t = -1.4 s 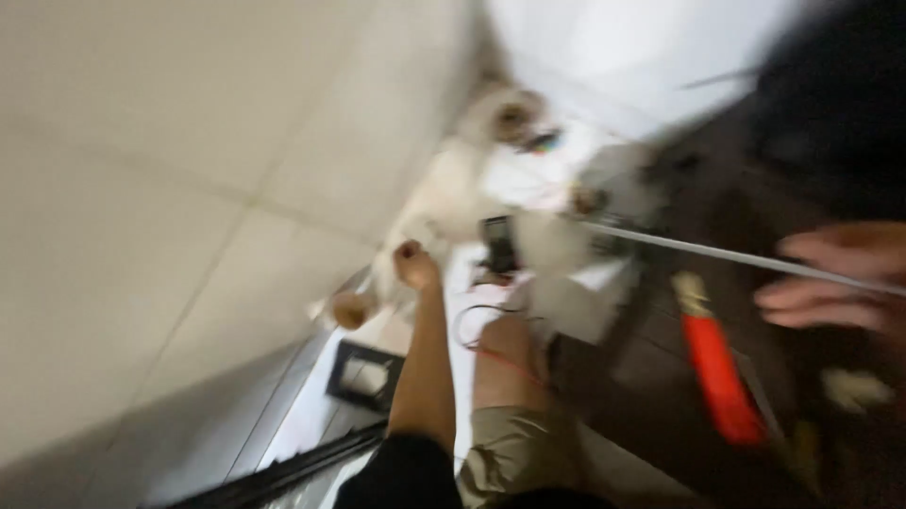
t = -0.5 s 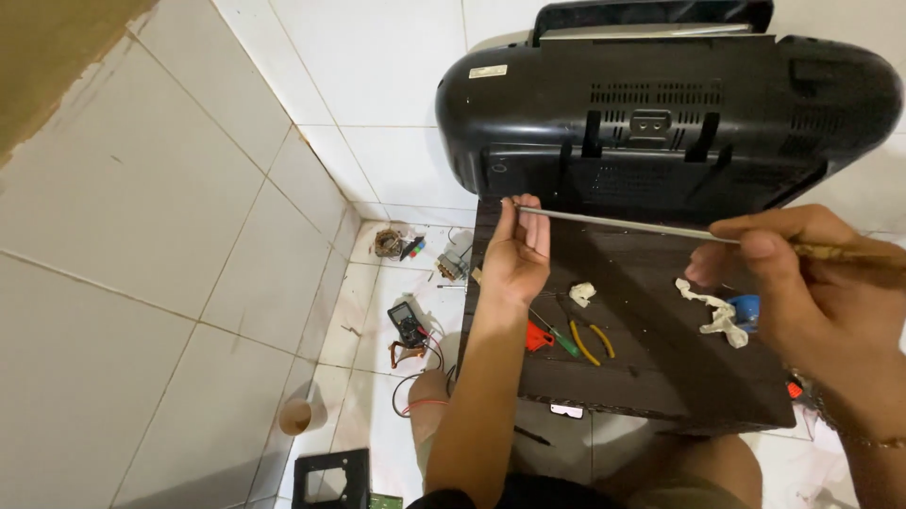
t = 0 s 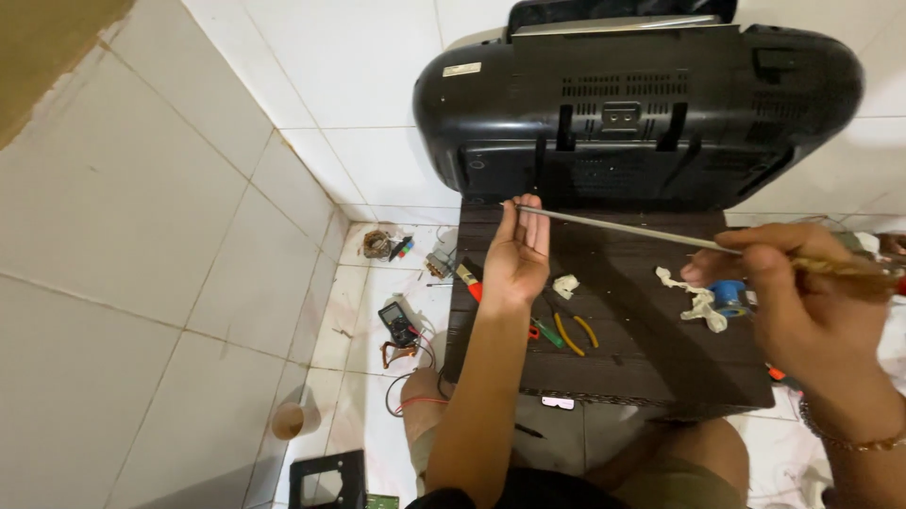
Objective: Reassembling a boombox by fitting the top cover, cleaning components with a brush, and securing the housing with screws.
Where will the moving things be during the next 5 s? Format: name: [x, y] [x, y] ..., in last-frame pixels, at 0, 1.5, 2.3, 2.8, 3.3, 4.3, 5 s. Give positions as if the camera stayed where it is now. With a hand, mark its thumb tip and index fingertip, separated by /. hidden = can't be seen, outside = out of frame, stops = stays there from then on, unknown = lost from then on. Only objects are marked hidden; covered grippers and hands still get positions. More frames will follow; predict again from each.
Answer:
long screwdriver with red and black handle: [750, 256] [835, 127] [834, 124] [736, 119] [741, 97] [760, 66] [757, 79]
small screw: [515, 206] [662, 179] [663, 182] hidden hidden hidden hidden
left hand: [509, 204]/[518, 202] [662, 217]/[672, 207] [658, 222]/[663, 211] [646, 158]/[649, 143] [717, 125]/[715, 119] [730, 129]/[725, 109] [730, 132]/[727, 108]
right hand: [753, 246]/[731, 245] [819, 114]/[814, 127] [796, 116]/[787, 157] [754, 79]/[763, 119] [748, 54]/[760, 82] [771, 24]/[766, 60] [774, 40]/[761, 65]

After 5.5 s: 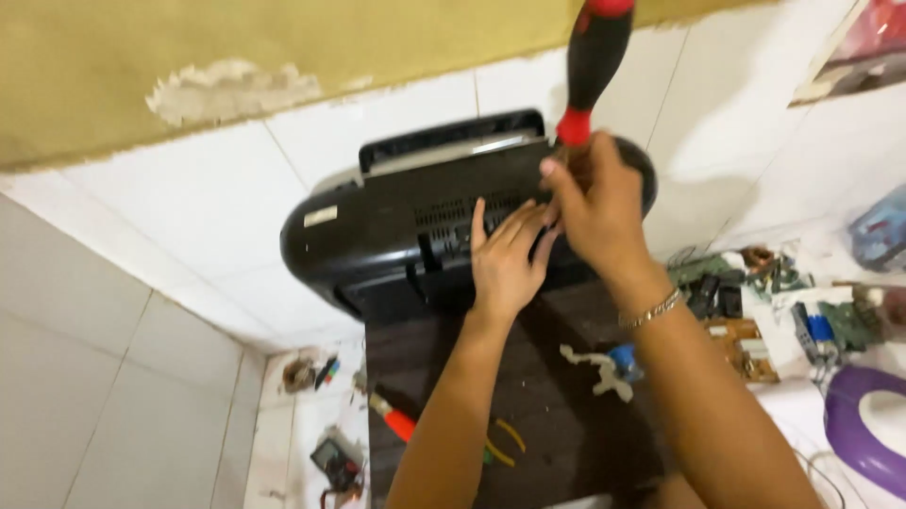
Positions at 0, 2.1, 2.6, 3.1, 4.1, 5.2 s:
long screwdriver with red and black handle: [572, 139] hidden hidden [611, 368] hidden [800, 218]
left hand: [555, 230]/[551, 216] [288, 503]/[287, 508] outside [394, 373]/[405, 364] [583, 292]/[598, 289] [616, 305]/[623, 298]

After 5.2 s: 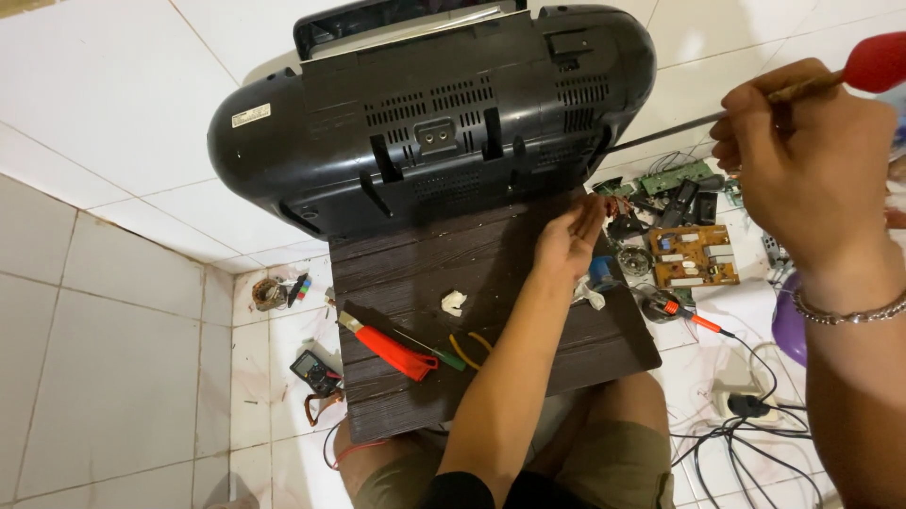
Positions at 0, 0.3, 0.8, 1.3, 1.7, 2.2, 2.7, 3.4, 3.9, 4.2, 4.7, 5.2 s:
long screwdriver with red and black handle: [776, 98] [784, 105] [786, 125] [795, 128] [792, 117] [782, 95] [783, 92] [783, 101] [782, 96] [778, 86] [667, 42] [667, 36]
small screw: [606, 151] [588, 168] [588, 178] [591, 186] [590, 181] [604, 159] [606, 155] [601, 165] [598, 163] [598, 159] hidden hidden
left hand: [580, 206]/[587, 199] [573, 189]/[587, 186] [581, 184]/[582, 183] [583, 184]/[581, 181] [566, 184]/[582, 187] [558, 206]/[580, 202] [558, 207]/[578, 202] [595, 191]/[597, 174] [590, 192]/[589, 174] [587, 202]/[587, 185] [589, 73]/[595, 48] [600, 99]/[604, 54]
right hand: [745, 90]/[727, 130] [748, 94]/[728, 134] [764, 104]/[751, 145] [768, 114]/[751, 152] [759, 105]/[744, 150] [755, 83]/[739, 124] [746, 88]/[725, 134] [743, 97]/[722, 154] [744, 90]/[727, 133] [739, 87]/[721, 157] [652, 27]/[660, 68] [675, 21]/[662, 9]

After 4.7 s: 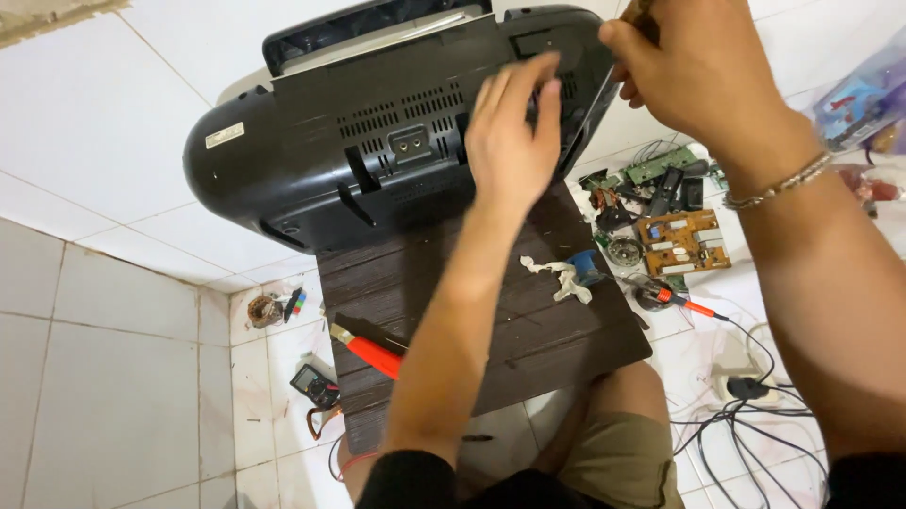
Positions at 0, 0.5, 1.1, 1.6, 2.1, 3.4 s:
long screwdriver with red and black handle: [626, 45] [624, 40] [621, 38] [626, 6] [641, 3] [624, 21]
left hand: [552, 81]/[556, 56] [570, 103]/[569, 58] [568, 104]/[569, 58] [567, 102]/[570, 56] [569, 104]/[571, 59] [595, 109]/[568, 60]
right hand: [609, 31]/[622, 72] [630, 25]/[616, 13] outside/[632, 0] outside outside/[666, 1] [629, 5]/outside

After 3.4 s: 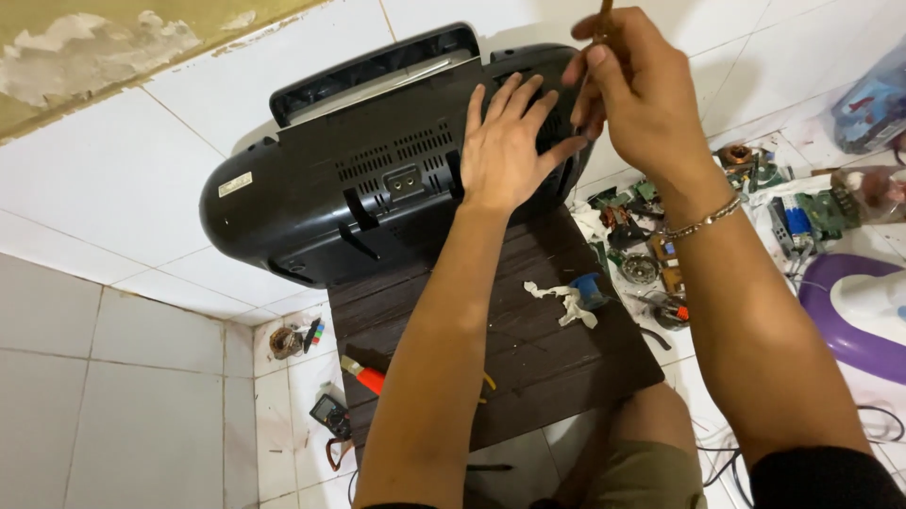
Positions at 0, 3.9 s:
long screwdriver with red and black handle: [593, 59] [558, 297]
left hand: [583, 138]/[554, 92] [307, 385]/[308, 377]
right hand: [597, 45]/[585, 30] [611, 312]/[605, 310]

